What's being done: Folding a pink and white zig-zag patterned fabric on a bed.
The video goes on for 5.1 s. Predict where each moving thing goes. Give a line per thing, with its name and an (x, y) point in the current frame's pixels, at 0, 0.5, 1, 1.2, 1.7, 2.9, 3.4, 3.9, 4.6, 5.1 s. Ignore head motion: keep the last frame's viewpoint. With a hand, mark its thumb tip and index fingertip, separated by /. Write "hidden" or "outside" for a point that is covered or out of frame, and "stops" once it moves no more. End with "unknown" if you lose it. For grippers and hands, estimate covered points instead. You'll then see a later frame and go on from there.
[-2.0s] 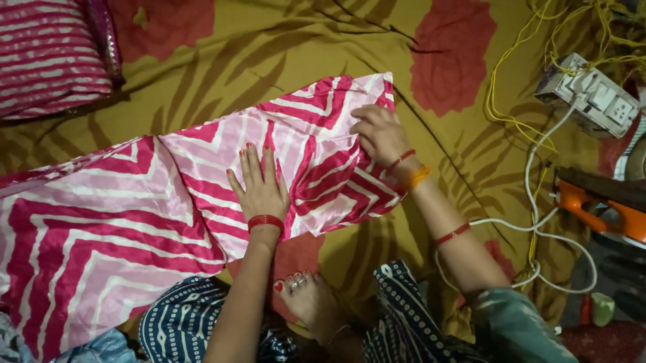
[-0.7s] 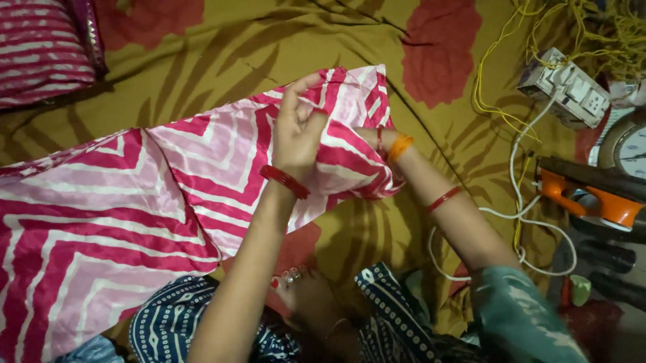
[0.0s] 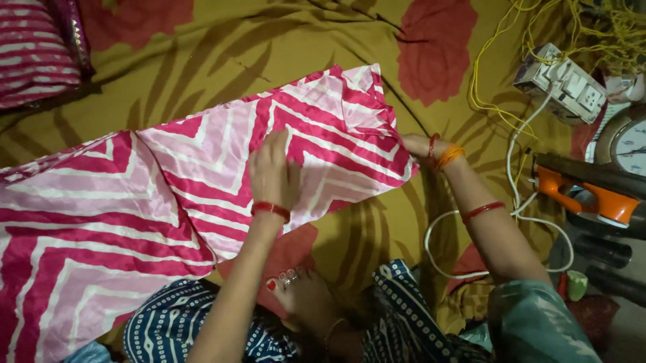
pink and white zig-zag fabric: (177, 197) (171, 198) (167, 203) (167, 202) (166, 206) (146, 214) (93, 241) (75, 251) (69, 262) (241, 192)
left hand: (293, 158)/(285, 127) (325, 180)/(318, 149) (280, 177)/(269, 146) (280, 176)/(271, 145) (278, 176)/(269, 146) (296, 191)/(289, 168) (195, 196)/(184, 177) outside outside (194, 231)/(174, 222)
right hand: (387, 141)/(384, 154) (352, 139)/(356, 134) (332, 136)/(338, 106) (298, 192)/(296, 161) (356, 164)/(366, 137) (336, 133)/(339, 125) (260, 261)/(237, 239) (270, 257)/(258, 234) (173, 257)/(174, 222) (326, 180)/(326, 152)

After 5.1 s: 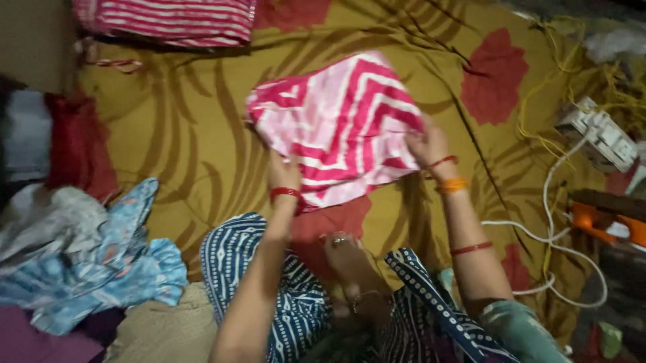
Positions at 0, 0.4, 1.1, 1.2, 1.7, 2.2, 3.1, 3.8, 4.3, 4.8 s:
pink and white zig-zag fabric: (338, 129) (372, 140) (377, 144) (375, 148) (380, 136) (380, 138) (384, 116) (382, 106) stops
left hand: (294, 151)/(280, 142) (328, 157)/(317, 148) (334, 198)/(325, 181) (325, 201)/(311, 182) (348, 162)/(323, 140) (361, 137)/(356, 110) (368, 102)/(367, 97) (365, 93)/(369, 84) (369, 90)/(373, 83) (369, 88)/(374, 76)
right hand: (407, 135)/(411, 114) (410, 135)/(427, 107) (355, 157)/(358, 127) (353, 160)/(356, 130) (351, 180)/(351, 150) (417, 144)/(424, 117) (402, 89)/(397, 81) (418, 90)/(414, 79) (410, 87)/(401, 70) (408, 99)/(403, 87)

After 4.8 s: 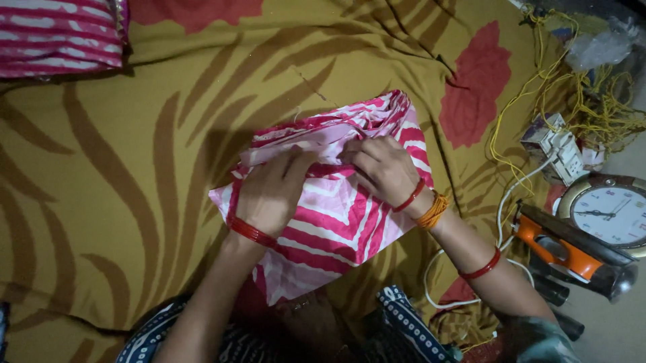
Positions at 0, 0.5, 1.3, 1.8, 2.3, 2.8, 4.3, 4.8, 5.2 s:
left hand: (299, 174)/(307, 154) (304, 182)/(305, 174) (309, 197)/(311, 188) (303, 184)/(303, 182) (302, 183)/(305, 177) (301, 176)/(310, 160) (297, 179)/(316, 162) (294, 177)/(313, 162) (301, 178)/(305, 165)
right hand: (352, 172)/(347, 155) (396, 151)/(386, 139) (337, 146)/(335, 135) (339, 161)/(334, 147) (370, 150)/(367, 130) (401, 151)/(400, 136) (391, 162)/(384, 142) (380, 144)/(381, 134) (359, 165)/(354, 148)

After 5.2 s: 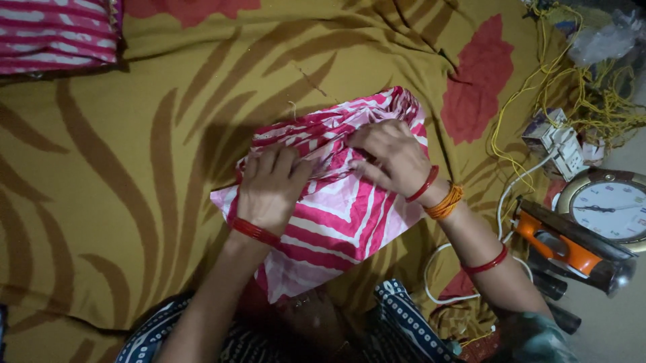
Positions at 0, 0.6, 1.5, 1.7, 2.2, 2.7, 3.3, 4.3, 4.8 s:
left hand: (300, 173)/(303, 161) (306, 175)/(308, 163) (295, 169)/(299, 161) (297, 168)/(305, 146) (292, 169)/(305, 142) (293, 165)/(299, 154) (294, 173)/(297, 162) (285, 172)/(295, 159) (279, 173)/(283, 161)
right hand: (357, 160)/(352, 143) (356, 192)/(352, 135) (385, 148)/(379, 120) (386, 154)/(383, 134) (375, 165)/(367, 143) (370, 174)/(360, 157) (375, 163)/(362, 150) (366, 173)/(345, 141) (371, 154)/(357, 111)

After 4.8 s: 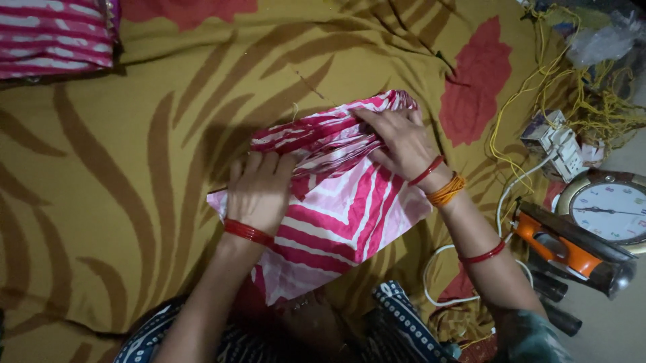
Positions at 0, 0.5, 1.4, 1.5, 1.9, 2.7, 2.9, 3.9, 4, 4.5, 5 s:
pink and white zig-zag fabric: (321, 195) (317, 195) (317, 195) (316, 195) (317, 196) (316, 198) (316, 195) (313, 178) stops
left hand: (278, 174)/(283, 161) (278, 174)/(283, 151) (279, 173)/(286, 157) (278, 172)/(285, 158) (279, 175)/(285, 158) (276, 179)/(281, 159) (278, 177)/(279, 152) (311, 172)/(313, 159) (320, 186)/(329, 164) (308, 177)/(308, 141) (306, 172)/(305, 136)
right hand: (371, 154)/(357, 111) (370, 164)/(359, 140) (370, 165)/(346, 143) (368, 165)/(344, 145) (380, 154)/(370, 133) (373, 178)/(359, 146) (370, 167)/(363, 134) (347, 138)/(356, 111) (323, 174)/(334, 135) (362, 143)/(385, 103) (362, 187)/(380, 159)

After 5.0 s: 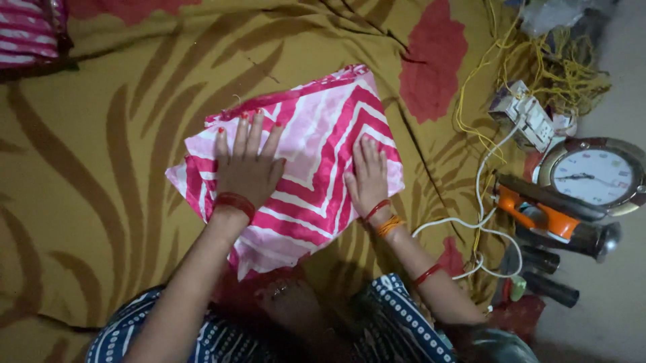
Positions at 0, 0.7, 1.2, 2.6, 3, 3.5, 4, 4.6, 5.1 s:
pink and white zig-zag fabric: (293, 169) (300, 179) (300, 183) (286, 214) (334, 134) (266, 182) (264, 176) outside outside
left hand: (283, 160)/(276, 125) (303, 135)/(288, 99) (278, 153)/(261, 120) (253, 208)/(253, 175) (245, 169)/(242, 104) (220, 239)/(206, 211) (208, 194)/(149, 163) outside outside
right hand: (347, 171)/(360, 141) (358, 225)/(352, 220) (351, 228)/(352, 223) (334, 225)/(321, 214) (415, 170)/(418, 127) (324, 206)/(327, 207) (326, 182)/(333, 163) (161, 48)/(151, 18) outside

